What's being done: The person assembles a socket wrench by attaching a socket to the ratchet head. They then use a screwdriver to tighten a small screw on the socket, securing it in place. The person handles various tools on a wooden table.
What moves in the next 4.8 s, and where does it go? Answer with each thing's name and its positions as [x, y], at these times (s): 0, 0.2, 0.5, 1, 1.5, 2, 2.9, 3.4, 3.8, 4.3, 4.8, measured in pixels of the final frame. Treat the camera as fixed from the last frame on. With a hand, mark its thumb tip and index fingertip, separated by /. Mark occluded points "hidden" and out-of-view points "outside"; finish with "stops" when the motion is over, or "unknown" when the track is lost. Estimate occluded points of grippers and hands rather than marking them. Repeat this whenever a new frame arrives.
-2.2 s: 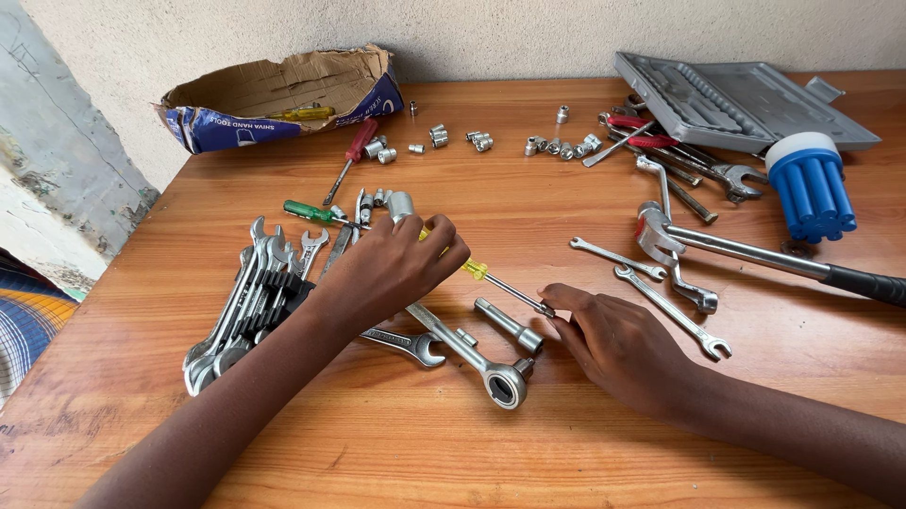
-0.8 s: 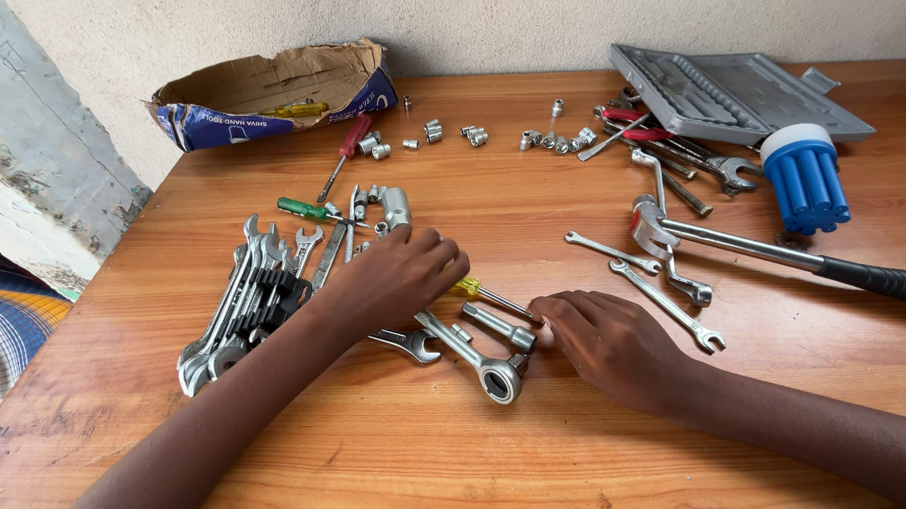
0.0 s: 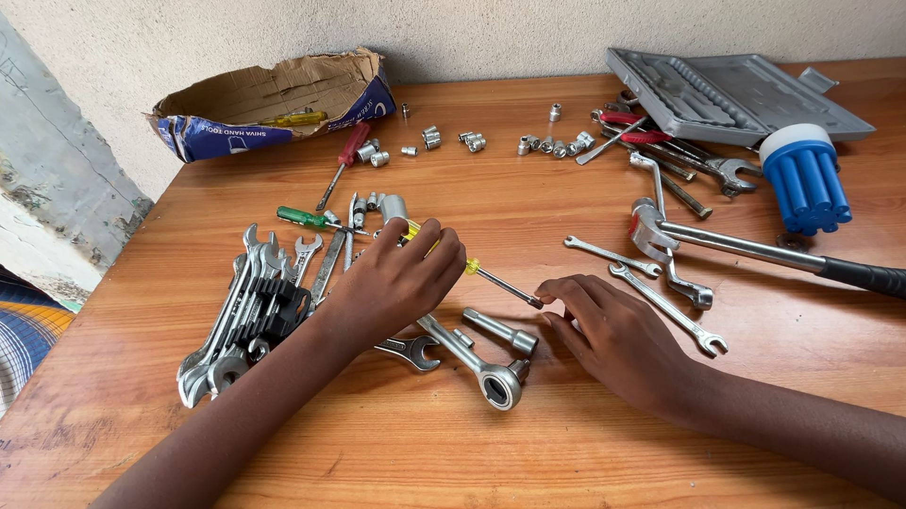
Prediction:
yellow-handled screwdriver: [471, 266] [474, 266] [475, 265] [474, 267] [475, 270] [469, 279] [470, 288] [470, 295] [470, 301] [474, 318] [474, 315]
left hand: [426, 266]/[447, 245] [432, 266]/[451, 246] [434, 267]/[452, 249] [433, 265]/[450, 253] [435, 271]/[451, 259] [447, 279]/[445, 259] [453, 283]/[442, 286] [455, 287]/[450, 291] [457, 289]/[455, 292] [455, 278]/[452, 286] [459, 286]/[453, 288]
right hand: [548, 324]/[546, 293] [548, 325]/[547, 295] [551, 324]/[549, 297] [549, 326]/[547, 303] [550, 326]/[549, 300] [554, 327]/[548, 304] [551, 334]/[544, 312] [550, 335]/[543, 315] [547, 342]/[539, 322] [543, 349]/[537, 331] [544, 348]/[538, 331]

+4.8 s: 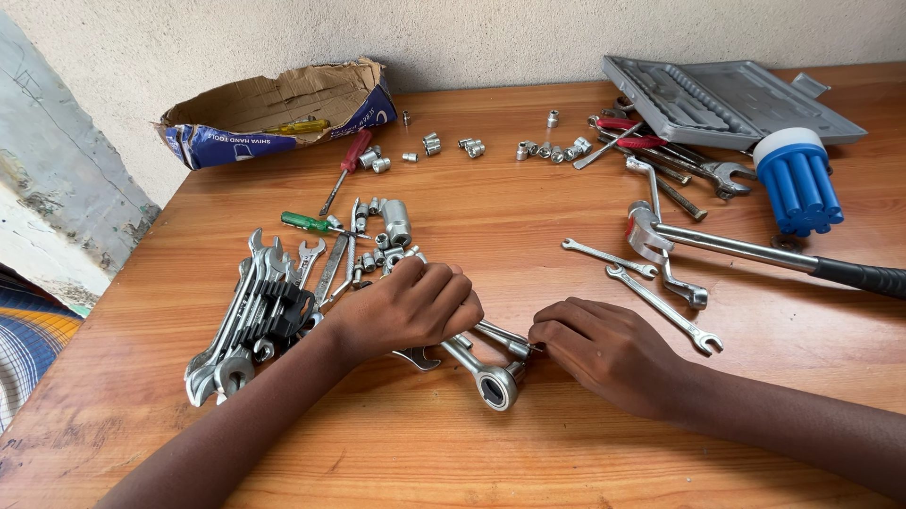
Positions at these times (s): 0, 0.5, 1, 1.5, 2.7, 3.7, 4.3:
yellow-handled screwdriver: [473, 318] [473, 311] [471, 310] [473, 319] [475, 337] [456, 301] [466, 299]
steel socket extension bar: [500, 335] [500, 335] [500, 335] [500, 335] [500, 335] [499, 301] [505, 297]
left hand: [459, 290]/[452, 292] [448, 287]/[447, 289] [451, 292]/[449, 290] [454, 292]/[445, 295] [464, 294]/[450, 305] [427, 280]/[431, 277] [435, 301]/[436, 284]
right hand: [542, 351]/[536, 334] [544, 351]/[536, 330] [542, 351]/[534, 330] [545, 352]/[537, 335] [539, 353]/[536, 333] [541, 340]/[542, 311] [553, 319]/[556, 288]

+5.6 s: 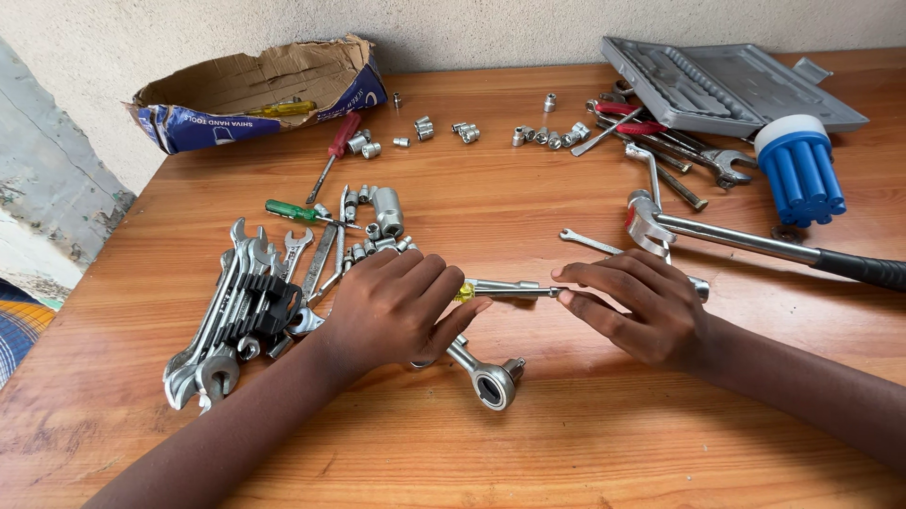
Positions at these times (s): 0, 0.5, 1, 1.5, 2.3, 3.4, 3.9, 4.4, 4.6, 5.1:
yellow-handled screwdriver: [464, 293] [465, 301] [464, 311] [466, 322] [467, 329] stops
left hand: [482, 300]/[437, 299] [480, 308]/[427, 301] [476, 317]/[424, 300] [467, 329]/[434, 307] [457, 315]/[443, 315] [457, 322]/[444, 333] [464, 329]/[467, 327] [465, 328]/[464, 333] [461, 325]/[466, 333] [466, 325]/[478, 326]
right hand: [571, 305]/[570, 294] [560, 320]/[567, 322] [551, 361]/[569, 353] [555, 342]/[569, 361] [551, 351]/[564, 373] [548, 359]/[555, 381] stops

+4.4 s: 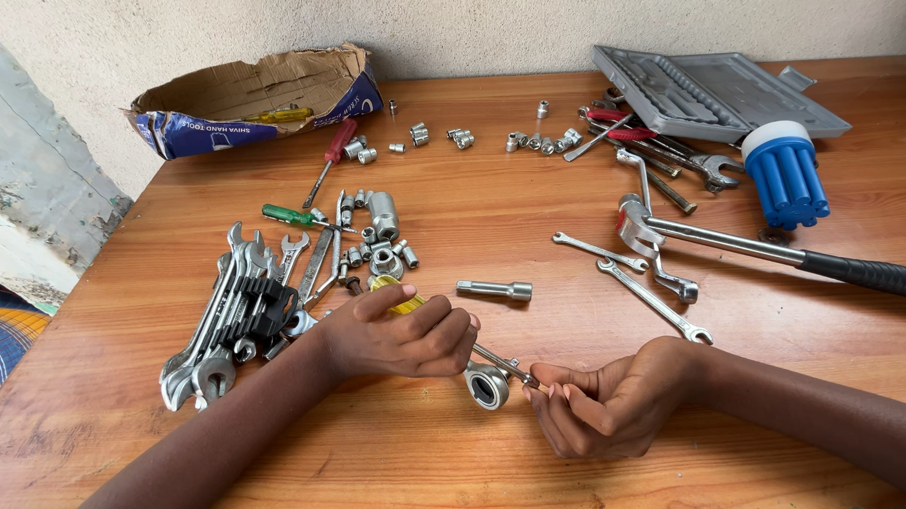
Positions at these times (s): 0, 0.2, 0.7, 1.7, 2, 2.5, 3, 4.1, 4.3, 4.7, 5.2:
yellow-handled screwdriver: [460, 336] [460, 336] [465, 336] [462, 339] [462, 335] [466, 336] [464, 343] [467, 305] [465, 302] [467, 304] [453, 322]
left hand: [462, 332]/[460, 337] [458, 329]/[462, 337] [462, 329]/[474, 330] [469, 325]/[463, 335] [474, 326]/[459, 337] [477, 320]/[453, 337] [475, 323]/[450, 333] [454, 295]/[456, 291] [453, 296]/[453, 289] [450, 322]/[455, 292] [454, 299]/[452, 296]
right hand: [540, 359]/[546, 379] [540, 361]/[546, 383] [542, 365]/[548, 385] [538, 364]/[535, 379] [539, 364]/[533, 377] [538, 364]/[536, 372] [542, 369]/[550, 372] [549, 340]/[561, 317] [550, 337]/[569, 318] [556, 333]/[569, 310] [552, 392]/[558, 380]

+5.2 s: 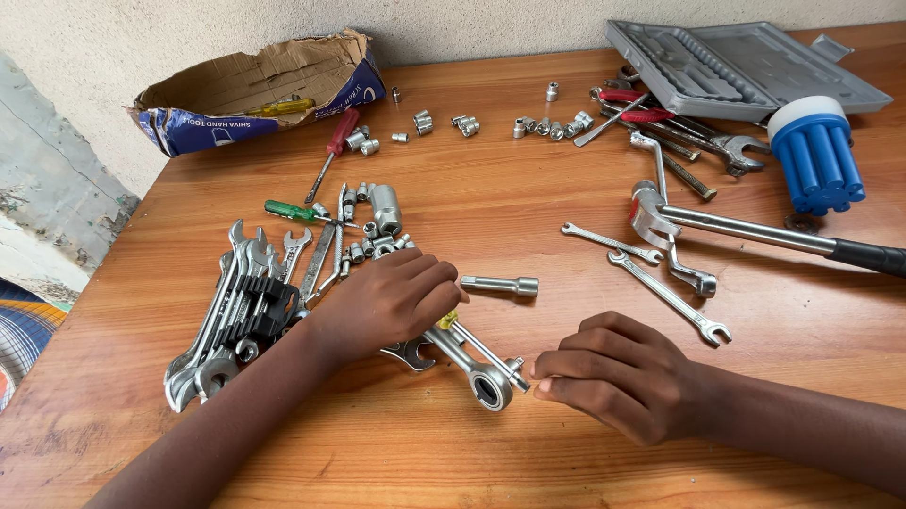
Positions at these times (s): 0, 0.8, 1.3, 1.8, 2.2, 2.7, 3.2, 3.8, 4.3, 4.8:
yellow-handled screwdriver: [449, 321] [466, 338] [468, 326] [416, 271] [417, 282] [412, 296] [394, 264] [375, 266] [382, 313] [393, 340]
left hand: [450, 297]/[447, 294] [474, 332]/[476, 316] [483, 337]/[481, 307] [471, 294]/[455, 286] [469, 294]/[451, 301] [463, 304]/[457, 292] [412, 269]/[419, 233] [386, 266]/[396, 226] [404, 255]/[399, 255] [435, 287]/[425, 300]
right hand: [551, 394]/[556, 382] [521, 424]/[532, 391] [541, 348]/[526, 320] [424, 227]/[400, 209] [424, 242]/[406, 228] [411, 277]/[404, 255] [415, 286]/[401, 262] [417, 316]/[403, 289] [437, 402]/[429, 378] [436, 426]/[435, 410]

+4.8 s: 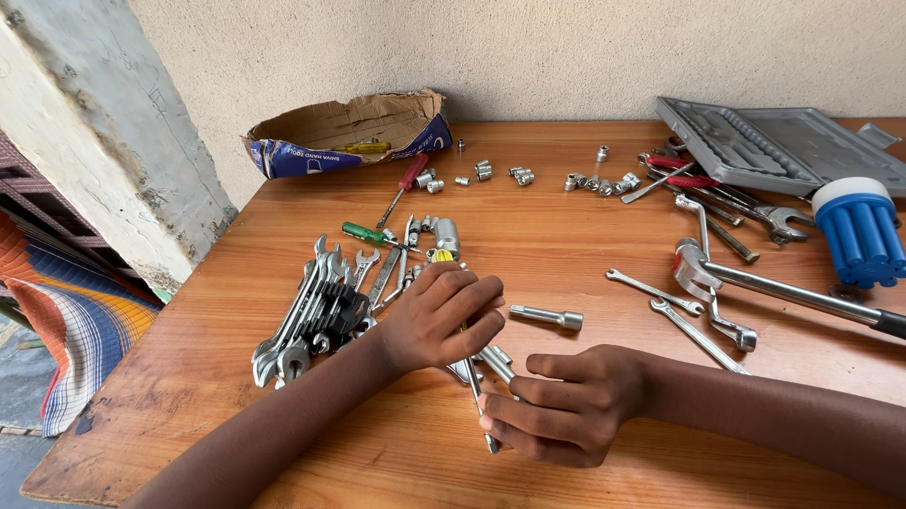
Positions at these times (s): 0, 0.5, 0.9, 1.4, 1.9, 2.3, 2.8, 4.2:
yellow-handled screwdriver: [464, 346] [463, 345] [459, 340] [462, 349] [473, 360] [480, 368] [480, 359] [474, 272]
left hand: [505, 305]/[499, 313] [499, 316]/[499, 312] [507, 321]/[483, 298] [513, 360]/[488, 310] [515, 344]/[505, 324] [529, 355]/[515, 339] [514, 338]/[511, 322] [477, 272]/[477, 235]
right hand: [494, 431]/[496, 414] [488, 428]/[490, 412] [481, 426]/[479, 414] [469, 436]/[449, 428] [449, 464]/[436, 436] [455, 472]/[444, 437] [460, 464]/[448, 427] [538, 242]/[519, 244]

